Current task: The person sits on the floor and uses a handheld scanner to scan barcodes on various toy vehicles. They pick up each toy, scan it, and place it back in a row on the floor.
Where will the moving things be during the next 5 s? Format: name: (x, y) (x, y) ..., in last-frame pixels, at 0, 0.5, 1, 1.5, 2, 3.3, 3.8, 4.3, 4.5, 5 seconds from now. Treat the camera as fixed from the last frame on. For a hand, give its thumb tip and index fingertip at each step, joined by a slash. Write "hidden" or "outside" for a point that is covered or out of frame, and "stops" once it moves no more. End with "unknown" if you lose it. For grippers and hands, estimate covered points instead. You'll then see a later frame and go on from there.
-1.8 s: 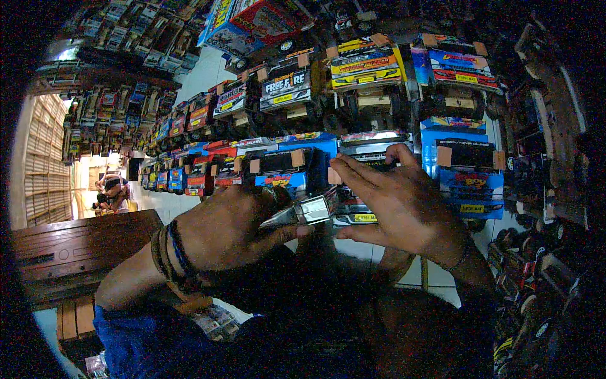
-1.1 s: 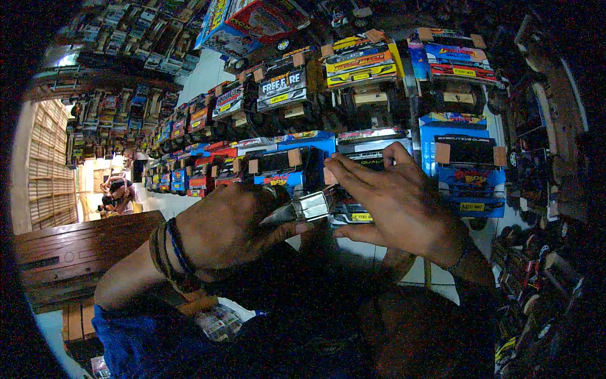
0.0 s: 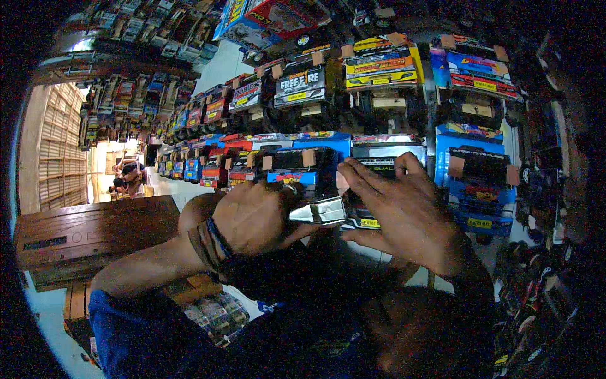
chrome staple gun: (321, 212) (301, 202) (319, 66) (318, 61) (317, 60) (308, 54) (350, 44) (358, 37) stops
left hand: (318, 228)/(291, 200) (294, 226)/(287, 194) (315, 86)/(307, 67) (319, 84)/(318, 58) (320, 85)/(313, 63) (312, 75)/(313, 44) (346, 71)/(329, 41) (366, 64)/(340, 51) (363, 67)/(332, 57) (368, 59)/(326, 57)
right hand: (350, 232)/(347, 165) (350, 236)/(352, 148) (368, 120)/(349, 38) (358, 113)/(348, 52) (355, 116)/(347, 53) (371, 108)/(356, 26) (397, 112)/(381, 37) (398, 106)/(392, 43) (398, 103)/(396, 46) (397, 99)/(396, 46)

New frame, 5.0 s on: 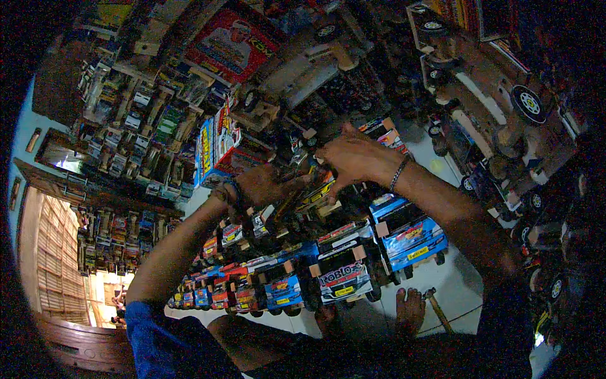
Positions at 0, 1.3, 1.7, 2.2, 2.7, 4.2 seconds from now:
chrome staple gun: (294, 168) (303, 154) (332, 151) (329, 144) (328, 141) (359, 120)
left hand: (305, 183)/(280, 188) (306, 179)/(279, 177) (332, 173)/(310, 161) (334, 168)/(307, 153) (336, 166)/(312, 151) (369, 141)/(329, 139)
right hand: (336, 200)/(323, 160) (373, 184)/(343, 130) (369, 192)/(342, 142) (368, 190)/(346, 141) (369, 192)/(349, 142) (394, 175)/(372, 127)

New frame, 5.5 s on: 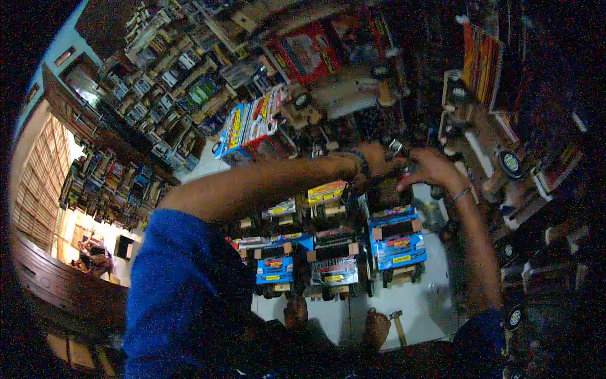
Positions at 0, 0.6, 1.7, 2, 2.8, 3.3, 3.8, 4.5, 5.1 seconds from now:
chrome staple gun: (391, 151) (284, 174) (262, 270) (263, 264) (277, 261) (294, 256) (300, 252) (239, 265) (241, 271)
left hand: (408, 162)/(386, 161) (285, 194)/(271, 181) (257, 287)/(253, 271) (265, 278)/(256, 272) (275, 277)/(264, 277) (292, 280)/(285, 271) (301, 271)/(281, 272) (241, 280)/(236, 266) (240, 281)/(238, 266)
right hand: (400, 192)/(400, 157) (355, 209)/(344, 158) (298, 289)/(295, 242) (294, 286)/(293, 242) (293, 288)/(294, 243) (304, 285)/(302, 241) (329, 277)/(325, 240) (297, 291)/(289, 239) (276, 295)/(266, 245)

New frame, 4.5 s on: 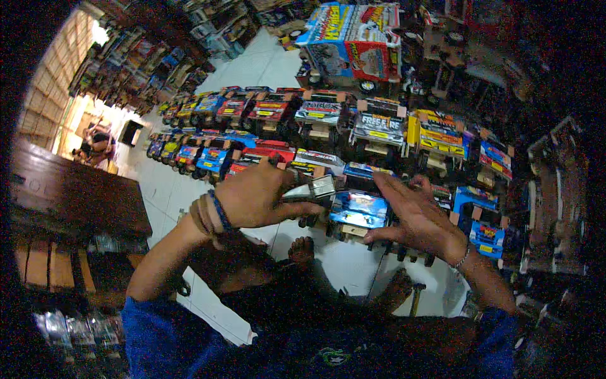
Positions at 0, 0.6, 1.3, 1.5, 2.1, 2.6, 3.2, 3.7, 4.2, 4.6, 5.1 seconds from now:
chrome staple gun: (315, 189) (307, 196) (307, 194) (301, 193) (307, 190) (307, 194) (273, 189) (284, 182) (289, 175) (293, 175) (271, 170)
left hand: (317, 214)/(306, 188) (306, 210)/(303, 188) (311, 207)/(311, 180) (305, 207)/(304, 181) (314, 206)/(315, 185) (307, 205)/(304, 178) (277, 207)/(273, 181) (289, 205)/(285, 172) (299, 196)/(280, 190) (304, 198)/(285, 192) (274, 194)/(253, 188)
right hand: (370, 240)/(379, 174) (344, 239)/(350, 171) (335, 233)/(341, 172) (334, 232)/(342, 172) (333, 233)/(342, 172) (335, 235)/(340, 170) (313, 222)/(322, 158) (312, 219)/(323, 173) (310, 223)/(321, 173) (316, 219)/(322, 167) (315, 221)/(320, 157)

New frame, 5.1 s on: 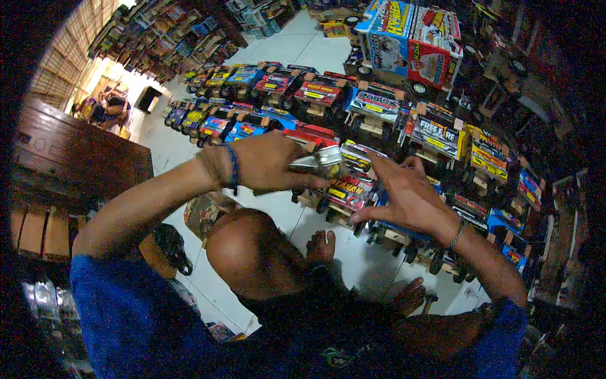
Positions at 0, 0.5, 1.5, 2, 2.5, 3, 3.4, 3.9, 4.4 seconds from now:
chrome staple gun: (321, 159) (303, 174) (306, 159) (305, 156) (291, 153) (335, 94) (339, 85) (340, 81) (337, 80)
left hand: (324, 187)/(294, 175) (295, 188)/(278, 170) (301, 177)/(286, 163) (305, 177)/(296, 158) (284, 166)/(272, 153) (332, 109)/(318, 93) (340, 102)/(328, 86) stops
right hand: (358, 221)/(371, 153) (329, 210)/(334, 148) (323, 211)/(331, 156) (323, 214)/(331, 158) (345, 193)/(344, 129) (360, 132)/(366, 78) (352, 130)/(357, 81) (349, 129)/(356, 85) (349, 129)/(358, 91)

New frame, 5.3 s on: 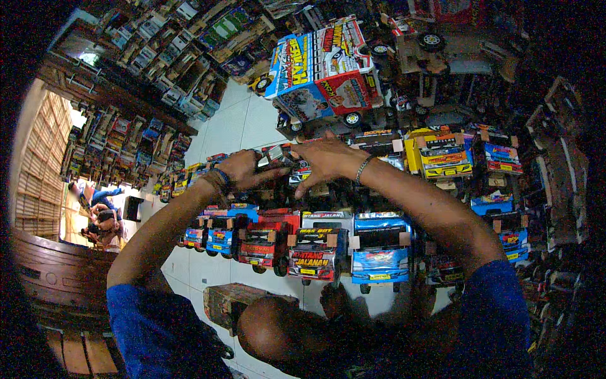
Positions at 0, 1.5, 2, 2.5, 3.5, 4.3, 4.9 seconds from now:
chrome staple gun: (271, 156) (299, 150) (302, 146) (301, 160) (299, 164) (330, 157) (327, 153)
left hand: (283, 179)/(259, 171) (309, 172)/(280, 166) (315, 166)/(279, 167) (320, 160)/(285, 174) (312, 164)/(286, 168) (330, 179)/(314, 159) (331, 177)/(318, 154)
right hand: (299, 202)/(295, 153) (328, 196)/(324, 147) (328, 195)/(327, 148) (326, 193)/(324, 145) (333, 190)/(322, 132) (367, 201)/(342, 138) (364, 200)/(342, 144)

